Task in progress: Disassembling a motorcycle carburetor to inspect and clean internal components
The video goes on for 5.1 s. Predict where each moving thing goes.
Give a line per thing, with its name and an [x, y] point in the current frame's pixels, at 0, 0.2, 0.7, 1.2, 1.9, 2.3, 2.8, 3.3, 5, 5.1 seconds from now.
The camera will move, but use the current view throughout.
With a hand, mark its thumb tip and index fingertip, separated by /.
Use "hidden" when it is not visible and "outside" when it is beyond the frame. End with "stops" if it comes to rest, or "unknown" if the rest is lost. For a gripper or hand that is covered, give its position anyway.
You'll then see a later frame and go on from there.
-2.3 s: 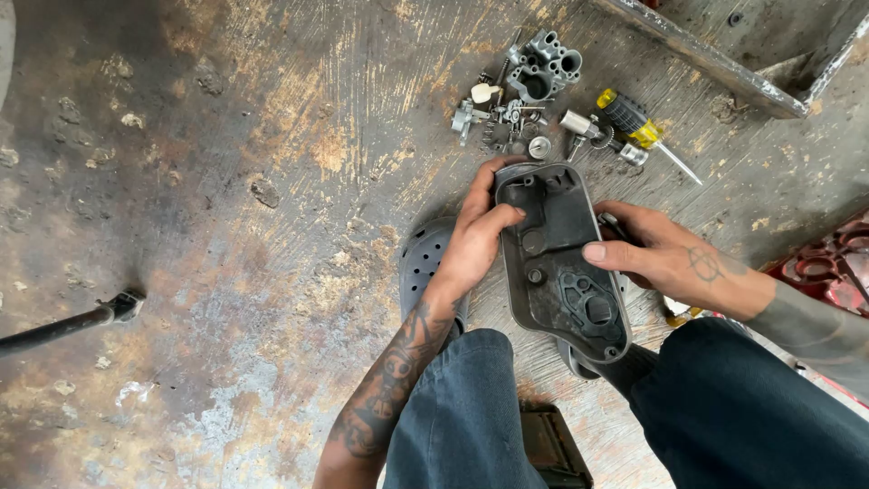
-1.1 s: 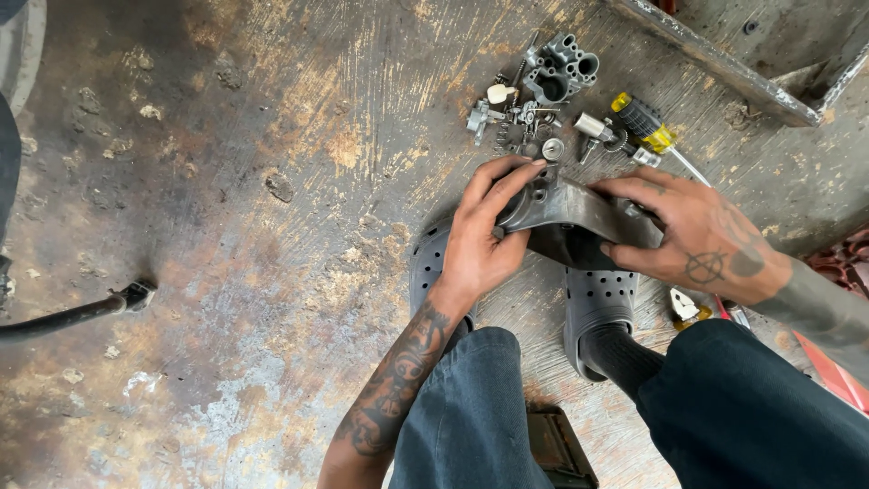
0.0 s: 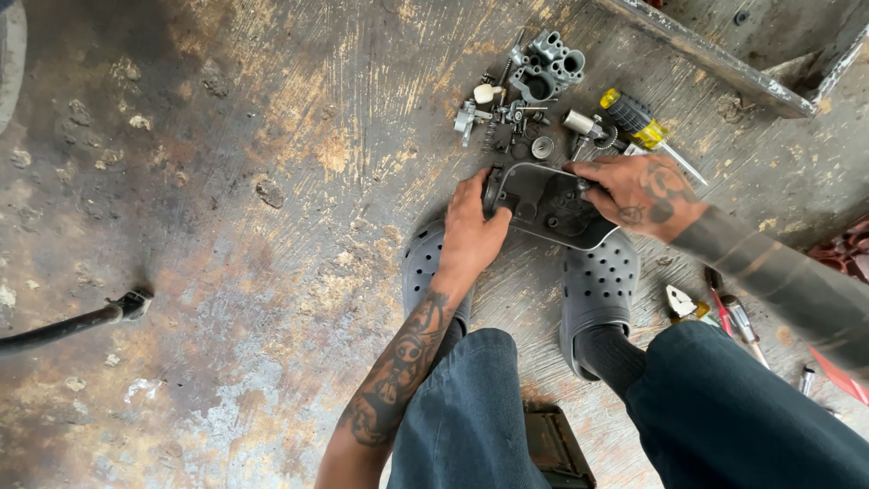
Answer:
dark metal air box housing: [550, 205] [553, 208] [554, 214] [567, 220] [588, 240] stops
slim metal socket wrench: [582, 186] [583, 187] [611, 188] [649, 203] [694, 277] stops
left hand: [501, 209]/[487, 169] [503, 214]/[489, 177] [510, 216]/[494, 181] [515, 198]/[477, 164] [501, 280]/[486, 223] outside outside unknown
right hand: [585, 186]/[572, 167] [591, 190]/[569, 172] [592, 198]/[585, 174] [656, 216]/[646, 191] [723, 231]/[724, 205] outside unknown

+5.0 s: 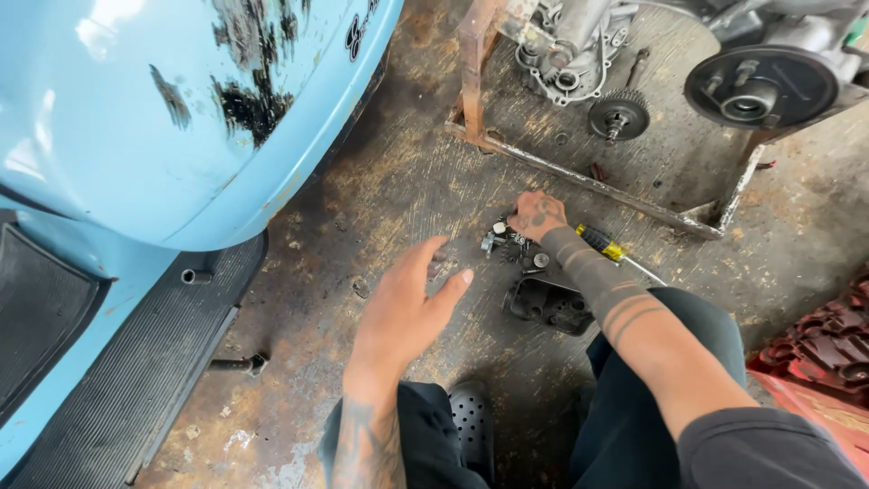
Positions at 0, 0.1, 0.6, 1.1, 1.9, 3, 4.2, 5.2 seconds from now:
grey carburetor body: [537, 215] [537, 215] [537, 215] [537, 215] [539, 224] outside [531, 377] [450, 360]
small metal valve assembly with rod and spring: hidden hidden [525, 239] [510, 192] [498, 209] [582, 278] hidden [583, 260]
left hand: [468, 271]/[441, 241] [478, 264]/[452, 234] [532, 256]/[539, 233] [526, 189]/[528, 164] [523, 195]/[528, 175] [549, 313]/[589, 306] [470, 329]/[519, 306] [372, 332]/[423, 265]
right hand: [513, 216]/[522, 219] [505, 217]/[511, 214] [537, 243]/[541, 249] [541, 212]/[551, 197] [540, 239]/[553, 209] outside [581, 337]/[535, 299] [678, 416]/[615, 324]

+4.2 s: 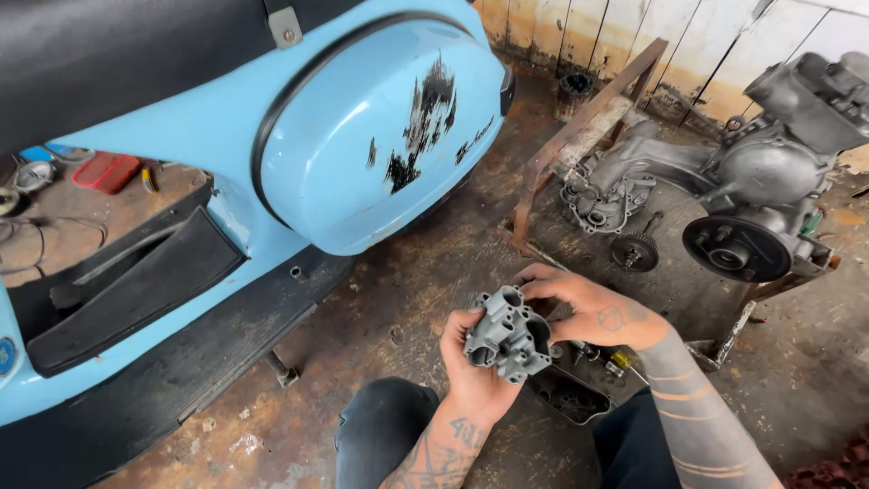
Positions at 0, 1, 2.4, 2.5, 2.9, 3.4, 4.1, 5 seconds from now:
grey carburetor body: [506, 336] [469, 294] [505, 307] stops
small metal valve assembly with rod and spring: hidden [551, 319] [541, 330] [540, 329] [524, 322] stops
left hand: [476, 311]/[509, 301] [428, 278]/[464, 255] [478, 288]/[512, 285] [478, 287]/[512, 284] [478, 286]/[499, 291] [473, 285]/[492, 292] [474, 286]/[490, 298] [474, 289]/[501, 280]
right hand: [543, 340]/[519, 307] [578, 350]/[555, 298] [539, 338]/[534, 326] [541, 335]/[532, 326] [543, 327]/[521, 327] [529, 336]/[536, 308] [527, 327]/[530, 325] [516, 327]/[525, 299]

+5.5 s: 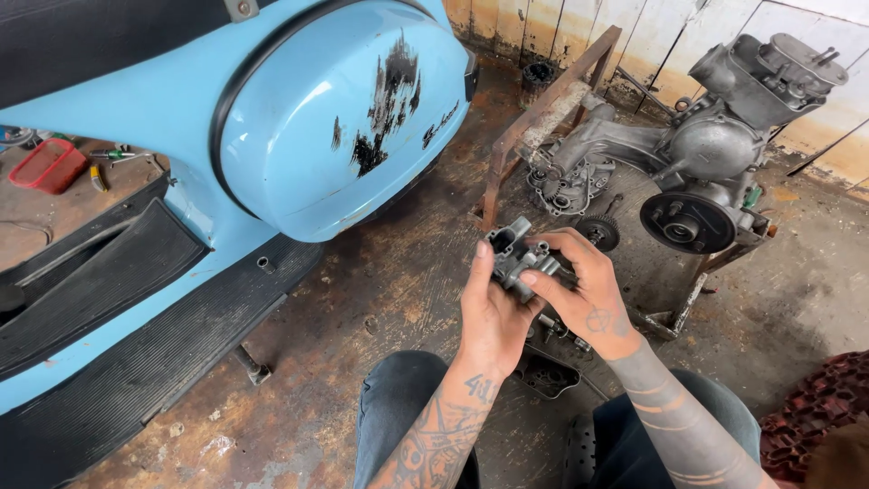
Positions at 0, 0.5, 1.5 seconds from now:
grey carburetor body: [520, 258] [518, 263] [365, 366]
left hand: [474, 238]/[515, 239] [516, 263]/[498, 246] [368, 369]/[350, 350]
right hand: [523, 274]/[528, 244] [508, 296]/[524, 258] [620, 389]/[618, 370]

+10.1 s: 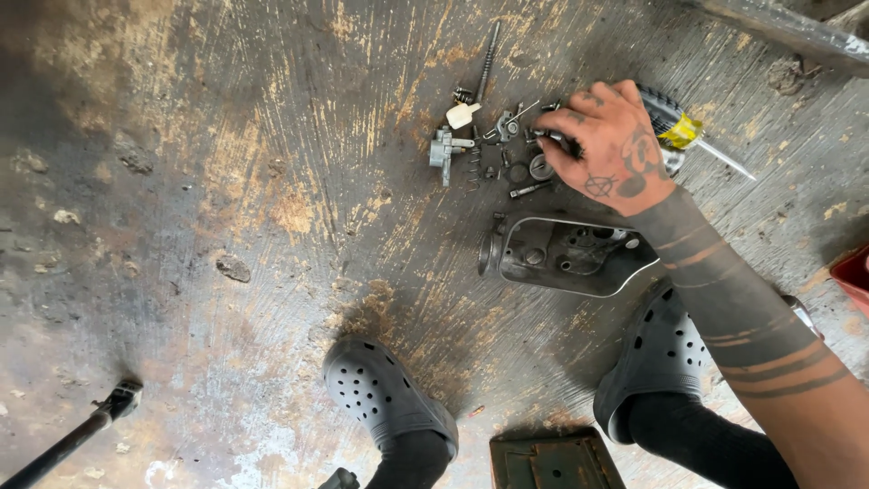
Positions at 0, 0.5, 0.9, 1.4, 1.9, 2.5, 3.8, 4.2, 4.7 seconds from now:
grey carburetor body: hidden outside outside hidden [146, 373] [232, 185] [341, 179] [350, 164] [348, 159]
small metal screw: hidden hidden hidden hidden hidden hidden [542, 97] outside outside
right hand: [549, 141]/[542, 127] [647, 89]/[645, 78] unknown

